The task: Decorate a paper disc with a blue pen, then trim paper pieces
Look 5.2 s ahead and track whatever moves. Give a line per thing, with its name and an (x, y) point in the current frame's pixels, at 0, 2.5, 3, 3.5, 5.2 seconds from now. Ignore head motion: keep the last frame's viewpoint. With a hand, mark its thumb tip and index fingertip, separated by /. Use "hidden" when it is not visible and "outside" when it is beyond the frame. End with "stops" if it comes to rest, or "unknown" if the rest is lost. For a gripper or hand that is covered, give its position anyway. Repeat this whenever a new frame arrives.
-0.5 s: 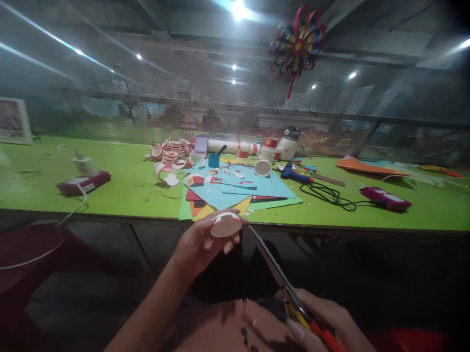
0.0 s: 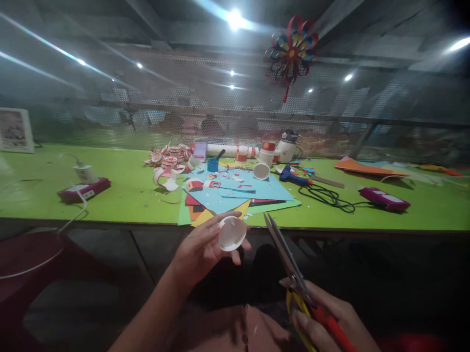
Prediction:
red and yellow handled scissors: hidden (290, 241) (283, 232) (276, 222) hidden
white paper cup base disc: (231, 233) (247, 240) (250, 247) (253, 253) (208, 229)
left hand: (222, 226)/(240, 215) (252, 256)/(249, 222) unknown

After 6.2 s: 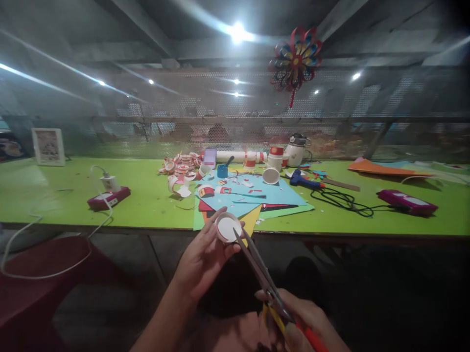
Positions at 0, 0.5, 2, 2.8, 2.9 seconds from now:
left hand: (220, 224)/(224, 207) (217, 217)/(224, 205) (227, 238)/(235, 220) stops
right hand: (280, 318)/(253, 302) (280, 322)/(264, 321) (266, 324)/(265, 325) stops

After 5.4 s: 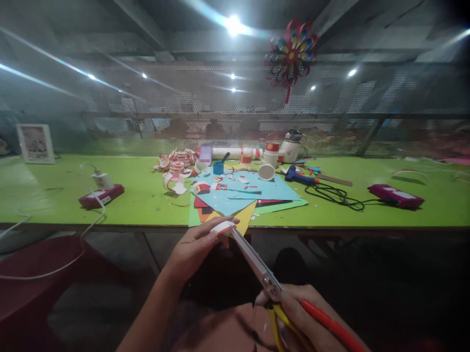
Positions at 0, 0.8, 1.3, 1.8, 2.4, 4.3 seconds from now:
left hand: (219, 233)/(232, 221) (217, 227)/(230, 219) (208, 221)/(222, 214) (221, 232)/(226, 213) (232, 237)/(228, 212) (229, 240)/(228, 217)
right hand: (276, 292)/(257, 309) (274, 296)/(258, 285) (282, 270)/(255, 294) (265, 303)/(255, 300) (260, 311)/(252, 294) (269, 303)/(259, 305)

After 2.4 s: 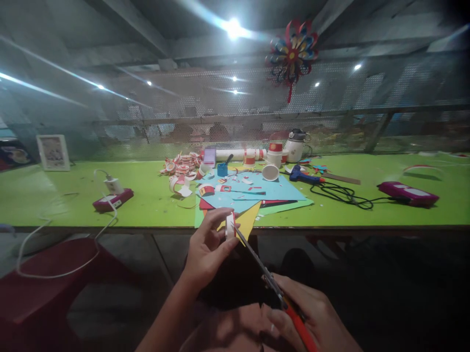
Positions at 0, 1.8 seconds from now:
right hand: (267, 311)/(258, 294) (274, 302)/(265, 305)

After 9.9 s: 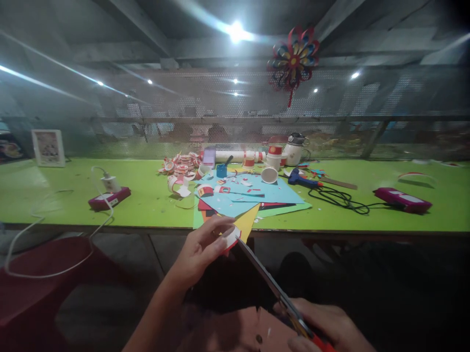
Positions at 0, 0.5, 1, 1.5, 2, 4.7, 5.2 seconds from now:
red and yellow handled scissors: hidden hidden (304, 293) (301, 293) (286, 237) hidden hidden
white paper cup base disc: (231, 239) (226, 242) (215, 239) (215, 236) (250, 253) (219, 232) (217, 230)
left hand: (227, 239)/(235, 224) (231, 240)/(237, 231) (206, 227)/(227, 231) (204, 226)/(225, 230) (252, 267)/(259, 238) (224, 243)/(222, 218) (224, 244)/(218, 216)

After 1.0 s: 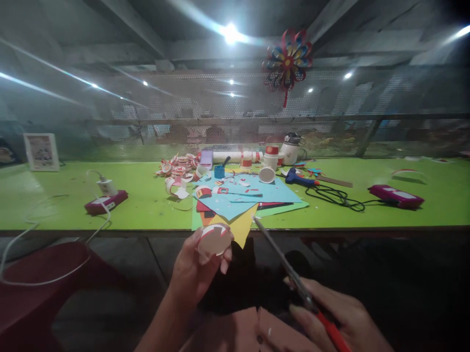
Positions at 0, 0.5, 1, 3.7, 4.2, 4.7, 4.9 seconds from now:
red and yellow handled scissors: (303, 291) (300, 292) (283, 237) hidden hidden (281, 293) (280, 293)
white paper cup base disc: (214, 241) (214, 238) (249, 253) (218, 234) stops
left hand: (205, 229)/(226, 233) (203, 228)/(224, 232) (252, 268)/(257, 238) (223, 245)/(220, 220) (223, 245)/(216, 218) (222, 246)/(216, 214) (222, 246)/(217, 213)
right hand: (294, 302)/(288, 304) (297, 313)/(280, 299) (265, 245)/(261, 232) unknown

